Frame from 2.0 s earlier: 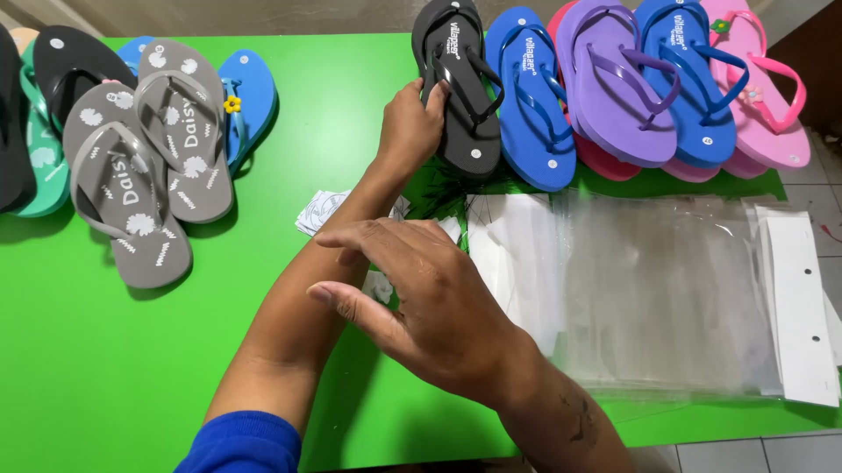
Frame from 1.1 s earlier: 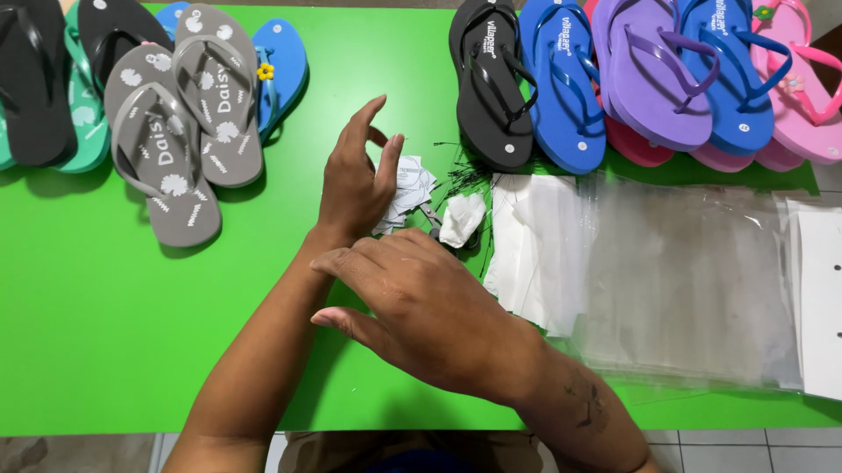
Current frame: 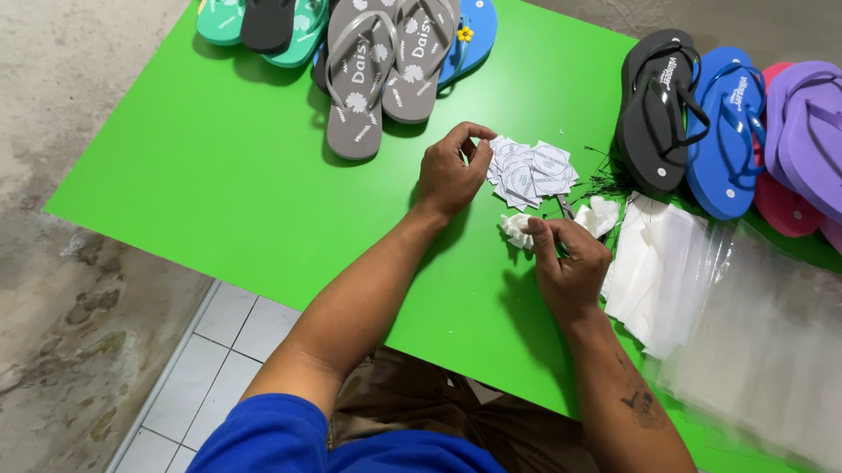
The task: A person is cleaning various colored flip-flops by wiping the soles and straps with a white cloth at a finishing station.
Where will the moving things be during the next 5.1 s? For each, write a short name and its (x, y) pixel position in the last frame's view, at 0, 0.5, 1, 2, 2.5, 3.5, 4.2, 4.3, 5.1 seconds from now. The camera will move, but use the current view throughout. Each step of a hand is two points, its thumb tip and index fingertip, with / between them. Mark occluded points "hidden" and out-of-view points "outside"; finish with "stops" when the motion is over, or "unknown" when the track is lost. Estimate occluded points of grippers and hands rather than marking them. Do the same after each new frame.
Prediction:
gray Daisy flip-flop: (358, 71) (356, 67) (322, 55) (517, 194) (518, 210) (502, 200) (525, 257) (522, 257) (530, 228)
crumpled white wiping cloth: (517, 231) (517, 231) (517, 231) (517, 231) (517, 231) (583, 214) (613, 202) (618, 200) (595, 219)
left hand: (482, 144)/(492, 138) (372, 119)/(307, 96) (339, 90)/(310, 88) (532, 183)/(529, 169) (538, 193)/(541, 187) (495, 140)/(526, 162) (561, 247)/(578, 229) (562, 235)/(578, 227) (563, 208)/(561, 207)
right hand: (536, 219)/(526, 233) (522, 231)/(515, 246) (512, 237)/(509, 252) (569, 237)/(578, 207) (582, 218)/(569, 220) (587, 210)/(587, 203) (609, 204)/(626, 197) (616, 203)/(631, 196) (609, 202)/(602, 205)

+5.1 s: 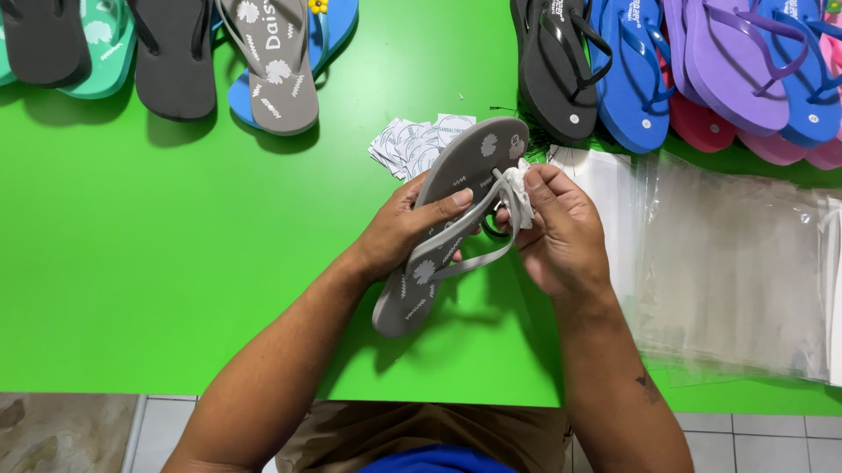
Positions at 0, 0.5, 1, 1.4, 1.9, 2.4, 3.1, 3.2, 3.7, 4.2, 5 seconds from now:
gray Daisy flip-flop: (449, 223) (440, 212) (394, 174) (426, 193) (449, 206) (450, 217) (435, 195) (450, 204) (442, 204) (433, 193) (469, 224)
crumpled white wiping cloth: (518, 192) (510, 207) (473, 211) (471, 206) (527, 183) (484, 210) (484, 210) (477, 207) (467, 225) (470, 226) (590, 190)
left hand: (477, 197)/(476, 193) (452, 167)/(454, 177) (379, 130)/(392, 144) (421, 154)/(435, 162) (445, 164)/(461, 174) (447, 170)/(477, 148) (407, 159)/(434, 129) (440, 179)/(452, 133) (432, 164)/(457, 142) (400, 144)/(442, 136) (477, 248)/(481, 211)
right hand: (529, 171)/(523, 174) (521, 192)/(509, 187) (475, 211)/(483, 201) (462, 207)/(464, 193) (526, 180)/(538, 168) (487, 214)/(479, 193) (493, 217)/(490, 198) (486, 204)/(480, 185) (485, 228)/(471, 205) (479, 229)/(476, 211) (577, 181)/(605, 171)

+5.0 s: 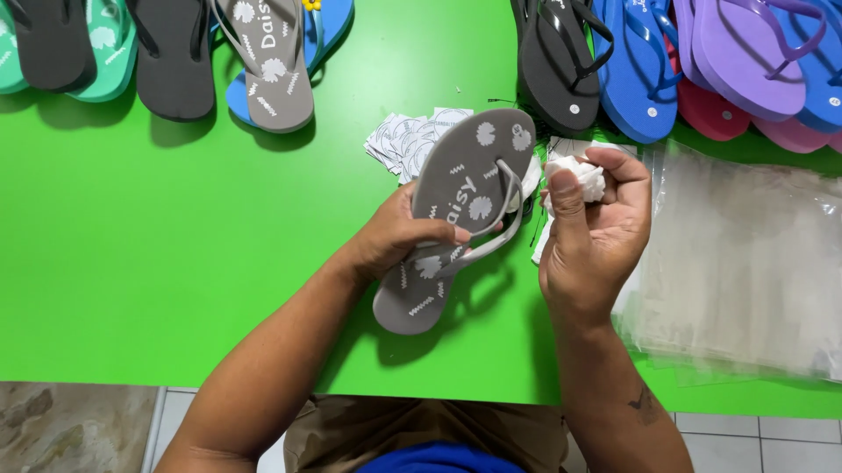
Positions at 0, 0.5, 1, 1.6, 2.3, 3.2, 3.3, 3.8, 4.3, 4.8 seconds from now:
gray Daisy flip-flop: (457, 218) (463, 242) (460, 228) (465, 242) (460, 244) (437, 203) (436, 202) (436, 203) (448, 207) (430, 202)
crumpled white wiping cloth: (576, 180) (481, 202) (583, 159) (555, 162) (516, 181) (526, 170) (527, 169) (533, 163) (523, 180) (465, 193)
left hand: (465, 242)/(469, 205) (481, 269)/(486, 235) (468, 256)/(469, 225) (488, 269)/(494, 232) (484, 266)/(485, 232) (441, 208)/(464, 179) (428, 201)/(453, 180) (457, 219)/(454, 171) (428, 173)/(458, 179) (388, 143)/(452, 146)
right hand: (564, 171)/(595, 161) (463, 204)/(473, 192) (560, 149)/(581, 152) (535, 165)/(568, 151) (498, 182)/(531, 172) (498, 183)/(506, 149) (479, 191)/(497, 146) (530, 174)/(531, 160) (521, 193)/(527, 177) (459, 206)/(473, 190)

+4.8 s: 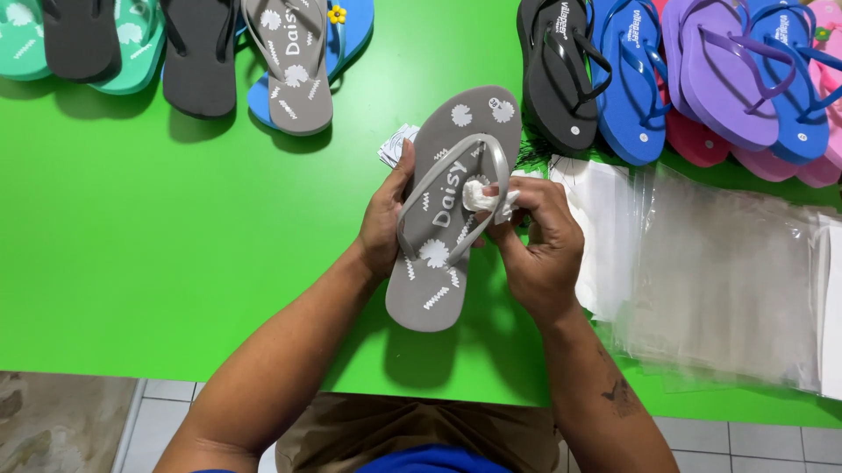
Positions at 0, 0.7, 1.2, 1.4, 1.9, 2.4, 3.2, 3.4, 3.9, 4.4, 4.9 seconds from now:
gray Daisy flip-flop: (450, 206) (471, 229) (465, 215) (451, 196) (435, 175) (468, 185) (472, 185) (471, 185) (442, 169) (462, 157) (404, 122)
crumpled white wiping cloth: (487, 198) (549, 177) (597, 169) (534, 186) (438, 236) (460, 221) (463, 217) (486, 198) (512, 196) (485, 198) (429, 240)
left hand: (416, 149)/(472, 156) (453, 170)/(499, 188) (429, 158)/(475, 171) (411, 145)/(462, 157) (388, 140)/(462, 147) (427, 159)/(478, 165) (437, 187)/(481, 204) (437, 174)/(486, 181) (405, 170)/(466, 164) (427, 171)/(475, 166) (371, 151)/(431, 142)
right hand: (481, 210)/(494, 196) (533, 174)/(553, 176) (574, 171)/(583, 174) (514, 189)/(532, 188) (434, 240)/(437, 230) (451, 220)/(459, 210) (452, 210)/(464, 207) (475, 197)/(490, 198) (497, 188)/(511, 193) (471, 192)/(481, 187) (416, 243)/(420, 227)

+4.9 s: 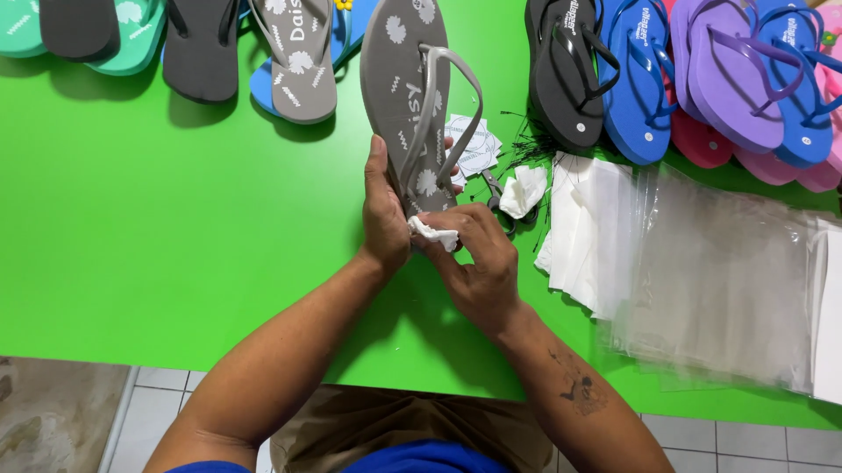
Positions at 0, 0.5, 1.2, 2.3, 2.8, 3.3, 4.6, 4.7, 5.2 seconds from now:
gray Daisy flip-flop: (410, 112) (396, 108) (394, 112) (438, 134) (498, 188) (488, 174) (478, 181) (478, 180) (482, 174)
crumpled white wiping cloth: (433, 233) (468, 206) (485, 193) (504, 195) (604, 173) (588, 175) (595, 109) (539, 117) (537, 87)
left hand: (376, 140)/(437, 132) (365, 143)/(431, 134) (355, 139)/(421, 124) (449, 145)/(429, 128) (497, 211)/(492, 166) (481, 213)/(491, 159) (486, 198)/(485, 177) (491, 205)/(485, 179) (497, 214)/(486, 184)
right hand: (420, 235)/(425, 219) (452, 202)/(461, 195) (467, 186)/(477, 184) (486, 188)/(491, 184) (593, 164)/(600, 167) (574, 164)/(584, 169) (568, 105)/(594, 113) (514, 117)/(540, 112) (519, 87)/(536, 86)

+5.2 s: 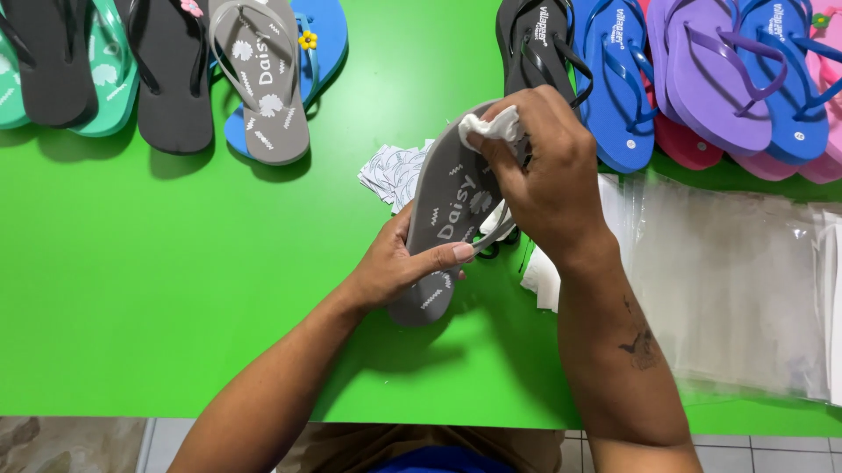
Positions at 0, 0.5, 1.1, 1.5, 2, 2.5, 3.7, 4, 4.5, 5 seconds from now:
gray Daisy flip-flop: (451, 210) (451, 200) (445, 205) (450, 204) (383, 155) (362, 146) (354, 145) (359, 151) (361, 153) (329, 139)
crumpled white wiping cloth: (491, 127) (565, 98) (462, 146) (540, 97) (414, 189) (384, 256) (401, 211) (412, 208) (409, 206) (394, 216)
left hand: (467, 252)/(458, 218) (460, 246)/(453, 210) (461, 251)/(453, 216) (460, 249)/(453, 212) (344, 159)/(398, 144) (325, 153)/(374, 141) (319, 146)/(382, 138) (323, 150)/(381, 138) (330, 153)/(387, 143) (302, 156)/(352, 141)
right hand: (473, 129)/(489, 127) (548, 92)/(572, 108) (453, 145)/(461, 139) (522, 87)/(545, 99) (399, 193)/(418, 192) (385, 269)/(387, 254) (394, 224)/(396, 212) (403, 233)/(401, 212) (401, 224)/(401, 212) (402, 226)/(392, 216)

